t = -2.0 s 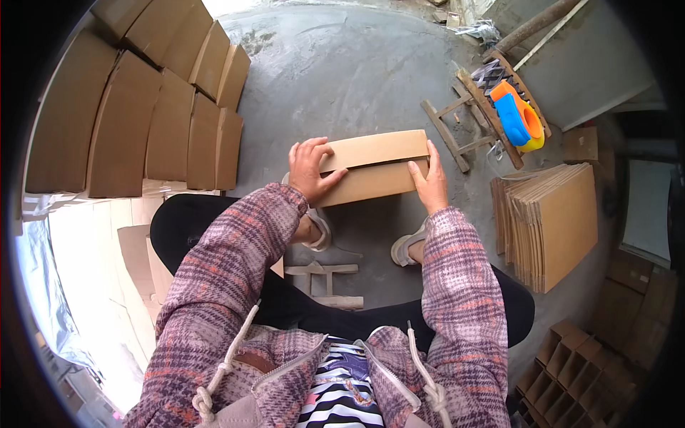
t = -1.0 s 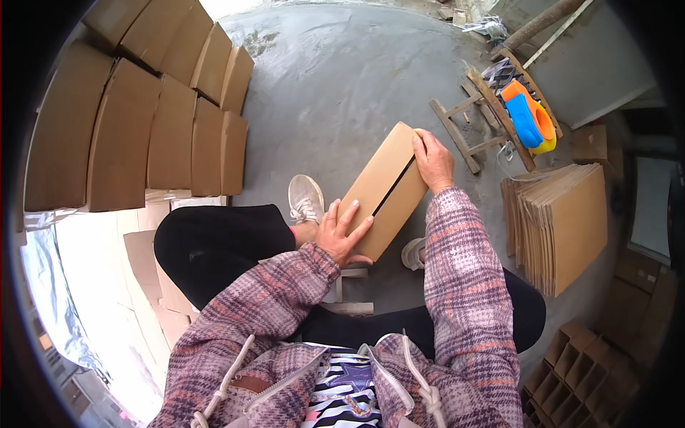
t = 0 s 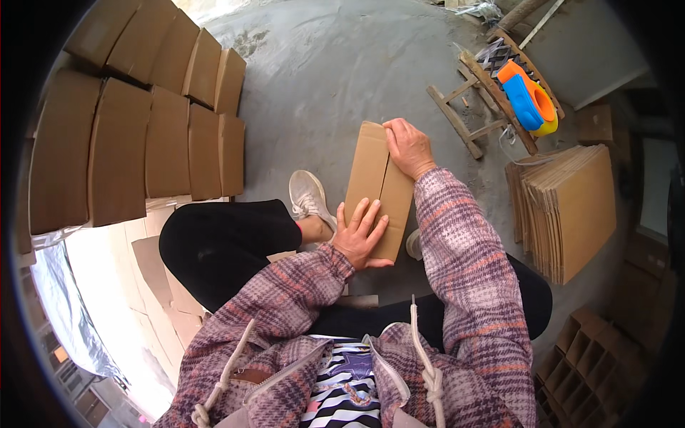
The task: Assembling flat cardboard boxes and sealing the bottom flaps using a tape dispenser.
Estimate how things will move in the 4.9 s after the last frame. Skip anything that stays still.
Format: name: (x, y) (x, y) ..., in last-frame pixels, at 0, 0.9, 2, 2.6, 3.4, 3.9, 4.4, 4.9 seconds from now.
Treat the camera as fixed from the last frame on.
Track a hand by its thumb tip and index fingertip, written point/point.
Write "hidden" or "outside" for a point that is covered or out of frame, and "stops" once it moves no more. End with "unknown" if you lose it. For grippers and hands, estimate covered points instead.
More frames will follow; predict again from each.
blue and orange tape dispenser: (527, 100) (527, 100) (527, 100) (527, 98) (410, 130) (405, 136) (405, 136) (421, 149)
left hand: (389, 264)/(385, 218) (397, 156)/(383, 118) (392, 158)/(370, 126) (397, 174)/(383, 140) (399, 175)/(386, 146) (344, 128)/(359, 128) (363, 118)/(369, 127) (360, 133)/(364, 141)
right hand: (388, 130)/(390, 126) (412, 139)/(414, 132) (408, 138)/(411, 127) (488, 83)/(506, 75) (406, 126)/(415, 133) (393, 135)/(412, 140) (393, 134)/(412, 142) (406, 142)/(425, 155)

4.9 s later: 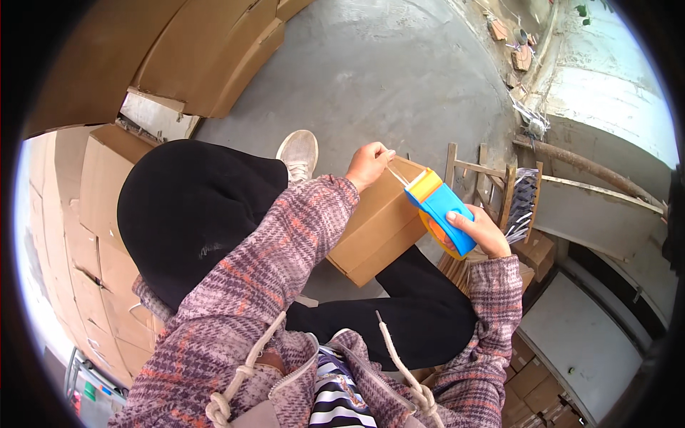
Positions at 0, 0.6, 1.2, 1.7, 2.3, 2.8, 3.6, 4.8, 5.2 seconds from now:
left hand: (393, 151)/(388, 158) (403, 167)/(394, 170) (396, 179)/(400, 165) (403, 208)/(394, 167) (351, 284)/(398, 251) (345, 274)/(388, 259) (370, 260)/(394, 252) (374, 255)/(390, 247) (374, 253)/(394, 249)
right hand: (450, 216)/(443, 222) (451, 218)/(447, 221) (450, 220)/(447, 223) (446, 214)/(442, 217) (441, 199)/(442, 206) (441, 195)/(448, 200) (444, 197)/(441, 201) stops

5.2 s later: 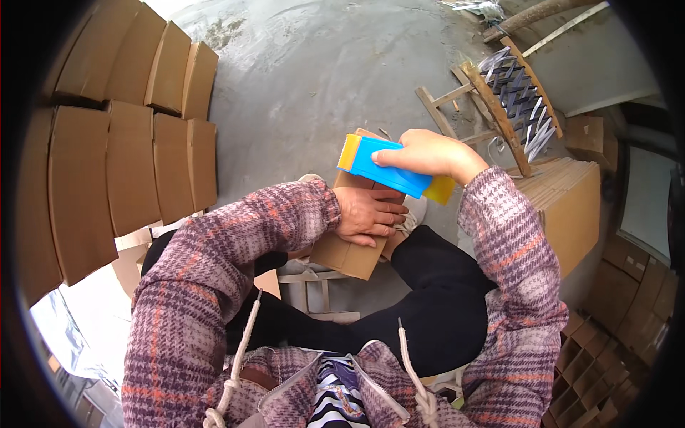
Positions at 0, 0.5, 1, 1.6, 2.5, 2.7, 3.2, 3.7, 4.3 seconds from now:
brown cardboard box: (360, 204) (359, 205) (361, 204) (359, 203) (345, 204) (346, 203) (362, 205) stops
blue and orange tape dispenser: (392, 167) (402, 170) (445, 193) (448, 197) (437, 195) (425, 189) (440, 153) (429, 146) (421, 243)
left hand: (373, 246)/(396, 232) (376, 240)/(395, 230) (377, 240)/(395, 231) (378, 238)/(392, 231) (373, 239)/(387, 232) (373, 238)/(388, 231) (376, 227)/(398, 195) (366, 157)/(354, 149) (372, 201)/(382, 210)
right hand: (375, 158)/(407, 163) (392, 161)/(416, 172) (449, 190)/(459, 195) (450, 196)/(460, 198) (432, 191)/(447, 193) (413, 176)/(428, 183) (434, 153)/(449, 160) (413, 146)/(426, 160) (423, 266)/(439, 242)

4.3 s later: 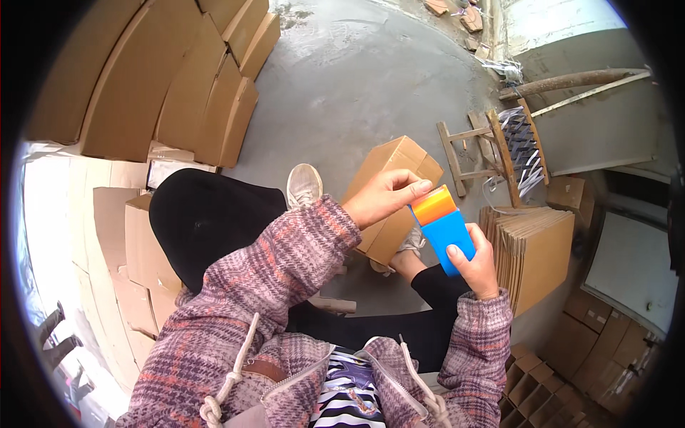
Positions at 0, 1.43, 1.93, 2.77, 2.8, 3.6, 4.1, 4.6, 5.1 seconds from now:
blue and orange tape dispenser: (445, 230) (402, 231) (402, 229) (397, 228) (397, 229) (431, 248) (430, 252) (436, 257) (413, 244)
left hand: (427, 183)/(425, 195) (361, 198)/(358, 200) (342, 206)/(335, 199) (382, 268)/(393, 263) (382, 268)/(393, 264) (380, 266)/(394, 263) (372, 264)/(386, 265) (367, 264)/(379, 264) (365, 263)/(380, 265)
right hand: (449, 246)/(456, 235) (404, 230)/(420, 234) (399, 225)/(415, 229) (390, 222)/(410, 226) (390, 222)/(411, 226) (430, 247)/(440, 249) (433, 251)/(437, 245) (443, 262)/(442, 253) (413, 242)/(420, 248)

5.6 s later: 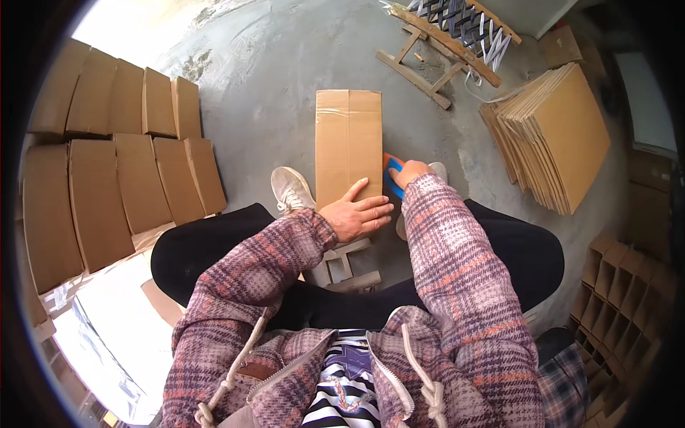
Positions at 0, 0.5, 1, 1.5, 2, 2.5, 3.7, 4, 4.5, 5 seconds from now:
brown cardboard box: (349, 157) (352, 155) (360, 157) (365, 161) (354, 163) stops
blue and orange tape dispenser: (396, 175) (392, 222) (436, 124) (438, 136) (408, 164) (375, 177) (383, 181) (382, 183) (345, 160) (352, 162)
left hand: (369, 227)/(388, 219) (348, 108)/(336, 89) (315, 162)/(296, 157) (317, 160)/(293, 147) (327, 126)/(336, 120) (303, 147)/(324, 152) (309, 163)/(321, 165) (314, 158)/(331, 165) (298, 153)/(304, 156) (275, 157)/(278, 160)
right hand: (390, 172)/(407, 172) (392, 213)/(385, 217) (431, 120)/(433, 125) (431, 134)/(432, 139) (413, 186)/(420, 164) (379, 202)/(389, 173) (395, 212)/(396, 178) (391, 207)/(398, 178) (344, 168)/(367, 155) (346, 164)/(375, 152)

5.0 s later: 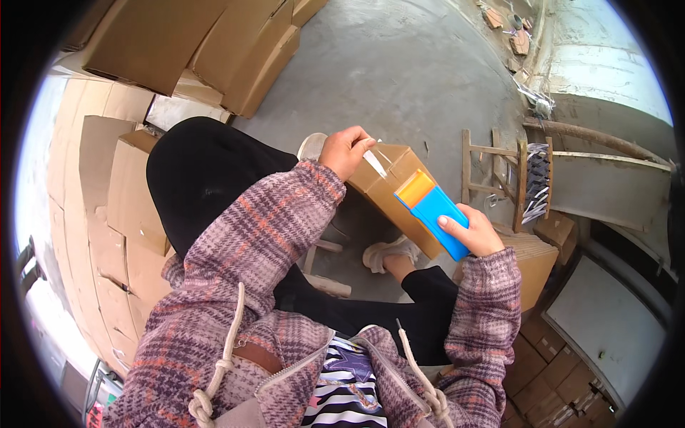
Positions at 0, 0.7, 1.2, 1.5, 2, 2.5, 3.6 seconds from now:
brown cardboard box: (402, 199) (402, 199) (407, 202) (408, 203) (413, 203) (418, 208) (427, 215)
blue and orange tape dispenser: (435, 215) (427, 204) (426, 203) (424, 201) (449, 238) (445, 235) (451, 256)
left hand: (373, 143)/(368, 144) (379, 159)/(374, 158) (402, 157)/(400, 142) (397, 157)/(393, 141) (393, 155)/(386, 139) (424, 201)/(435, 172) (423, 208)/(438, 184)
right hand: (442, 220)/(447, 219) (427, 200)/(437, 207) (418, 193)/(434, 200) (416, 192)/(433, 200) (445, 233)/(457, 238) (444, 232)/(451, 228) (455, 255)/(452, 254)

